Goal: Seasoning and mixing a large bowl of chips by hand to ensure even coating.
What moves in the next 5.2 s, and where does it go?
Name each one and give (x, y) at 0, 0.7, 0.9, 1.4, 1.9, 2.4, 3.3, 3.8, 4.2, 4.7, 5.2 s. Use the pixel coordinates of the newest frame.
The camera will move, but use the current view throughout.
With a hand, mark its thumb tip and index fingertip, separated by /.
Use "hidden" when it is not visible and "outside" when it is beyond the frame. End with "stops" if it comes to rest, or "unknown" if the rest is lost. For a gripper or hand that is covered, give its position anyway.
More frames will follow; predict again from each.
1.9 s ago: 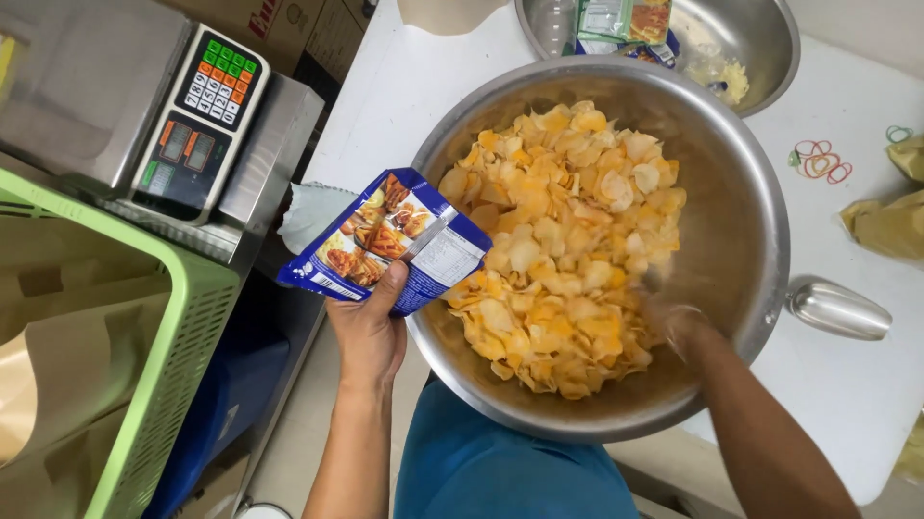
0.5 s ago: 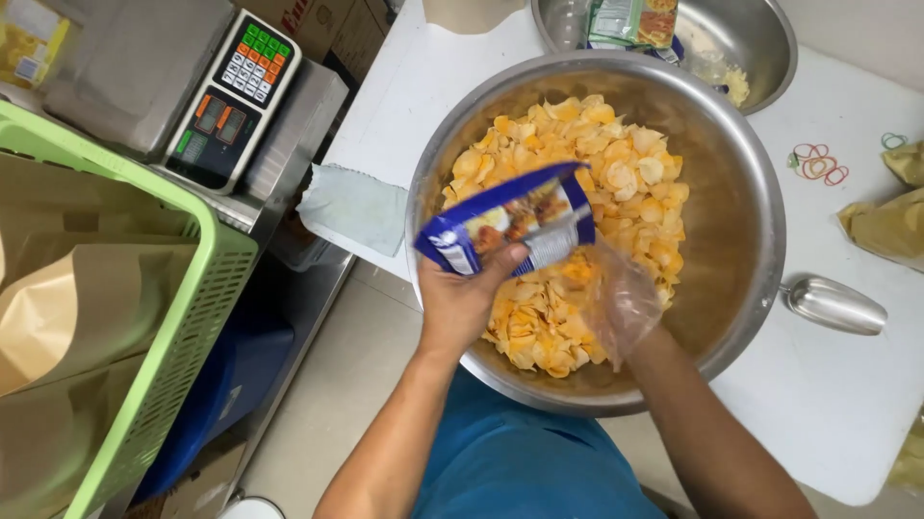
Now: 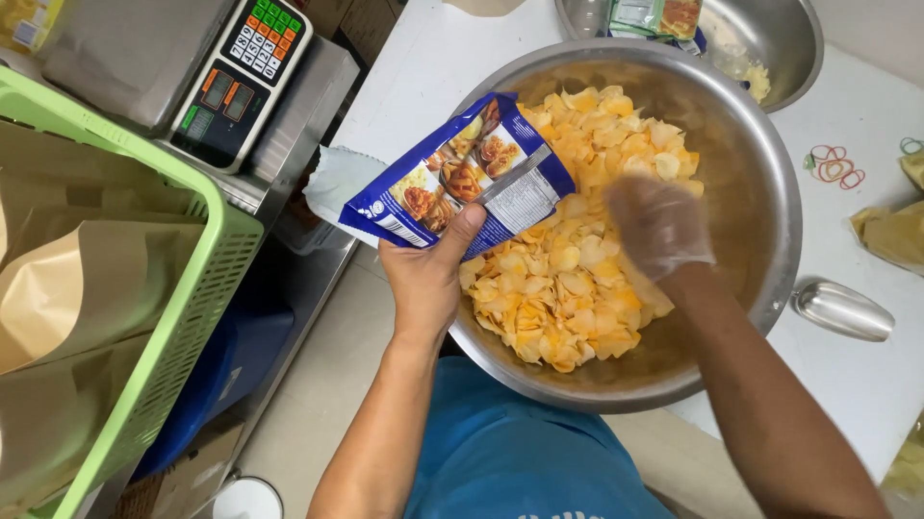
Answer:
blue seasoning packet: (462, 183) (544, 208) (504, 185) (471, 177) (441, 193) (420, 204) (473, 224) (500, 207) (465, 212) (553, 225) (509, 203)
left hand: (490, 207)/(446, 171) (555, 231)/(518, 198) (532, 213)/(495, 182) (479, 207)/(446, 168) (449, 214)/(428, 179) (430, 227)/(409, 197) (499, 241)/(477, 220) (526, 235)/(493, 203) (495, 238)/(457, 201) (571, 255)/(539, 211) (524, 226)/(491, 189)
right hand: (613, 204)/(607, 205) (583, 240)/(579, 228) (575, 256)/(572, 249) (676, 223)/(659, 215) (706, 180)/(719, 185) (633, 193)/(618, 188) (618, 251)/(629, 262) (580, 249)/(569, 237) (626, 244)/(616, 237) (601, 282)/(586, 260) (669, 256)/(673, 247)

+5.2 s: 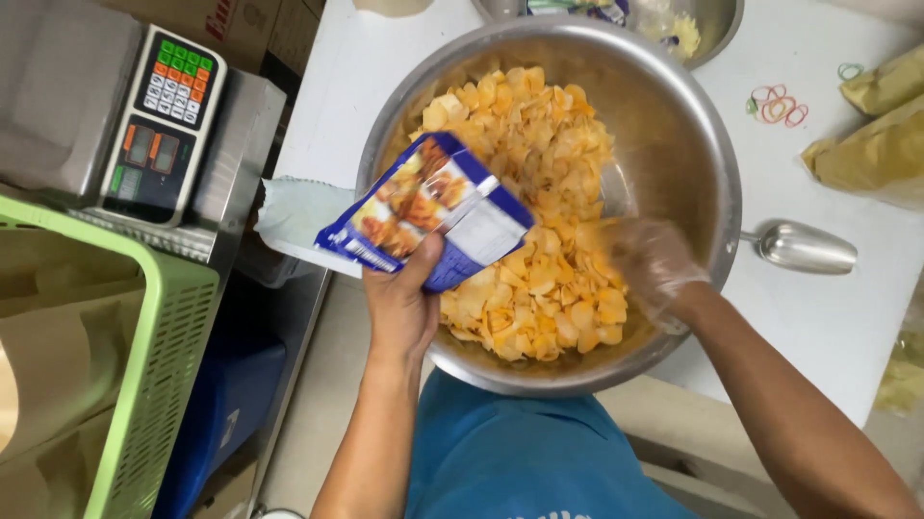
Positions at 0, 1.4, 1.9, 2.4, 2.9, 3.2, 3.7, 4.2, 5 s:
blue seasoning packet: (429, 212) (451, 233) (541, 233) (462, 207) (452, 214) (443, 218) (383, 221) (349, 228) (440, 176)
left hand: (446, 233)/(410, 200) (465, 246)/(434, 211) (566, 257)/(532, 229) (479, 227)/(434, 197) (466, 224)/(422, 199) (469, 230)/(425, 210) (404, 231)/(366, 219) (366, 236)/(335, 218) (471, 191)/(431, 173)
right hand: (620, 224)/(623, 213) (603, 322)/(602, 285) (596, 222)/(572, 210) (650, 146)/(652, 136) (575, 241)/(569, 240) (551, 189)/(552, 202) (528, 169)/(526, 170) (429, 172)/(440, 149) (615, 265)/(604, 251)

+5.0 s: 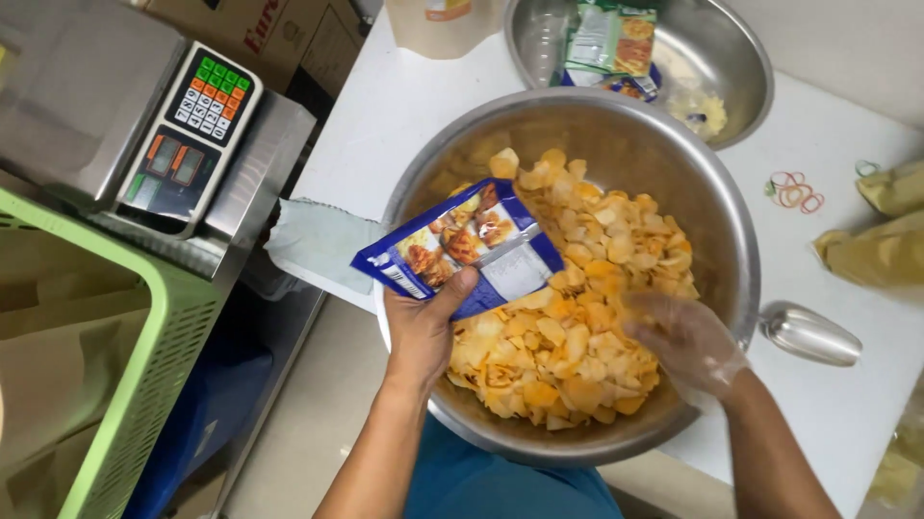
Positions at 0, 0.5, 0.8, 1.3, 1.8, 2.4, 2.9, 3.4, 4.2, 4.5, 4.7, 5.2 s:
blue seasoning packet: (465, 249) (521, 250) (485, 252) (517, 258) (599, 285) (468, 258) (392, 269) (336, 300) (322, 293) (318, 280) (323, 286) (289, 276)
left hand: (494, 269)/(456, 244) (554, 279)/(511, 250) (519, 283)/(468, 250) (549, 294)/(504, 261) (619, 310)/(582, 284) (483, 291)/(450, 254) (409, 288)/(373, 264) (354, 314)/(311, 289) (333, 306)/(308, 281) (330, 293)/(308, 268) (331, 299)/(309, 272) (299, 291)/(281, 262)
right hand: (622, 343)/(612, 325) (623, 215)/(624, 231) (646, 216)/(641, 200) (677, 267)/(675, 261) (640, 284)/(631, 252) (734, 296)/(720, 289) (648, 364)/(637, 355) (457, 315)/(453, 275) (505, 200)/(517, 205) (515, 231)/(525, 239) (479, 184)/(496, 189) (518, 340)/(496, 309)

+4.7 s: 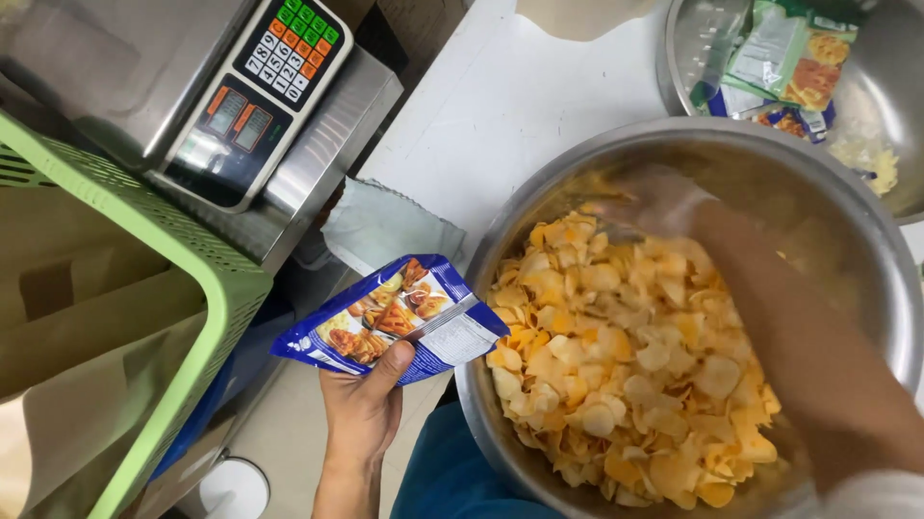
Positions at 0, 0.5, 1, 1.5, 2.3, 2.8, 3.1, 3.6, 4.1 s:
blue seasoning packet: (396, 321) (357, 302) (408, 293) (370, 366) (618, 388) (476, 348) (448, 349) (457, 317) (512, 335)
left hand: (407, 347)/(377, 296) (370, 330)/(346, 278) (422, 315)/(396, 269) (396, 388)/(356, 337) (627, 405)/(597, 366) (501, 372)/(457, 336) (472, 374)/(429, 334) (467, 362)/(434, 293) (521, 389)/(485, 312)
right hand: (586, 217)/(596, 219) (602, 416)/(571, 361) (643, 348)/(685, 295) (603, 289)/(619, 241) (629, 344)/(613, 329) (613, 261)/(599, 252) (674, 204)/(672, 200) (801, 340)/(780, 326) (728, 436)/(707, 426)

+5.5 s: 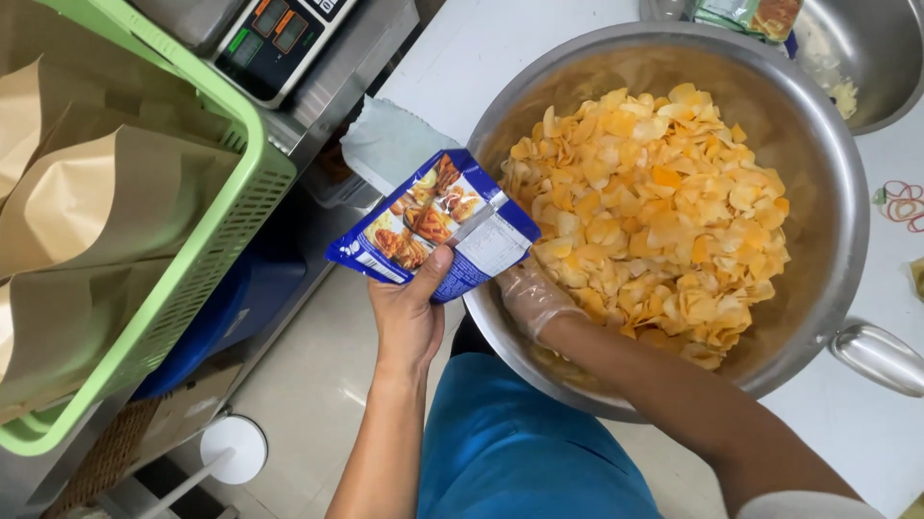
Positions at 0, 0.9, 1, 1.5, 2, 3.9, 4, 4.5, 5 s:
blue seasoning packet: (437, 226) (475, 193) (481, 192) (570, 206) (477, 187) (735, 23) stops
large steel bowl of chips: (664, 221) (664, 221) (664, 221) (664, 221) (664, 221) (664, 221) (664, 221) (640, 248) (636, 310)
left hand: (452, 240)/(417, 210) (476, 224)/(451, 186) (488, 224)/(462, 185) (603, 243)/(569, 204) (502, 205)/(479, 181) unknown
right hand: (508, 286)/(501, 267) (678, 290)/(693, 248) (708, 311)/(703, 280) (668, 251)/(661, 255) (626, 292)/(638, 277) (771, 11)/(762, 80) (719, 190)/(722, 208) (835, 345)/(773, 364) (839, 423)/(766, 435)

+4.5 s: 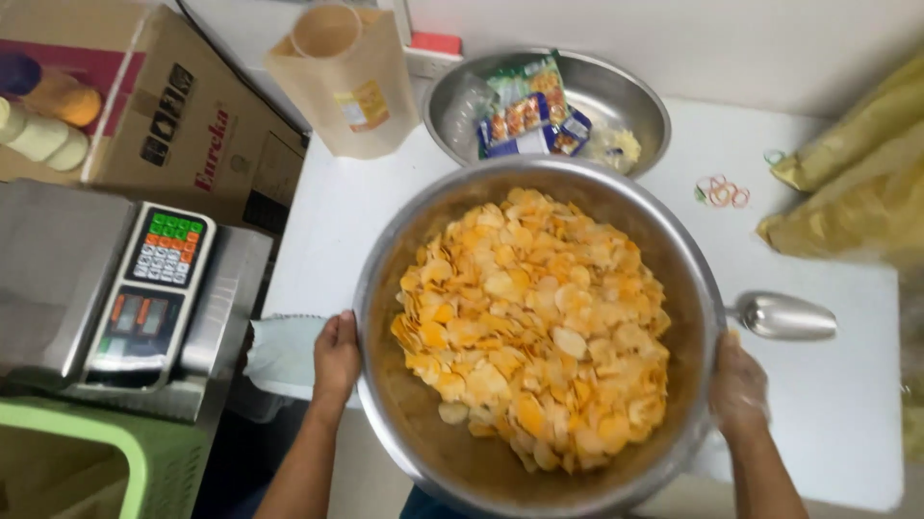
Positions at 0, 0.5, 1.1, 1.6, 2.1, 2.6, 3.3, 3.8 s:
large steel bowl of chips: (537, 339) (560, 400) (654, 287) (568, 409) (693, 282) (633, 400) (689, 307) (583, 346)
left hand: (345, 315)/(352, 342) (358, 327)/(359, 360) (315, 332)/(327, 367) (340, 335)/(352, 325) (296, 385)/(317, 416) (413, 286)/(415, 309) (301, 385)/(312, 420) (384, 280)/(380, 311)
right hand: (736, 335)/(710, 367) (784, 403)/(743, 441) (858, 380)/(863, 393) (762, 399)/(768, 405) outside (859, 420)/(841, 446) outside (775, 382)/(763, 404)

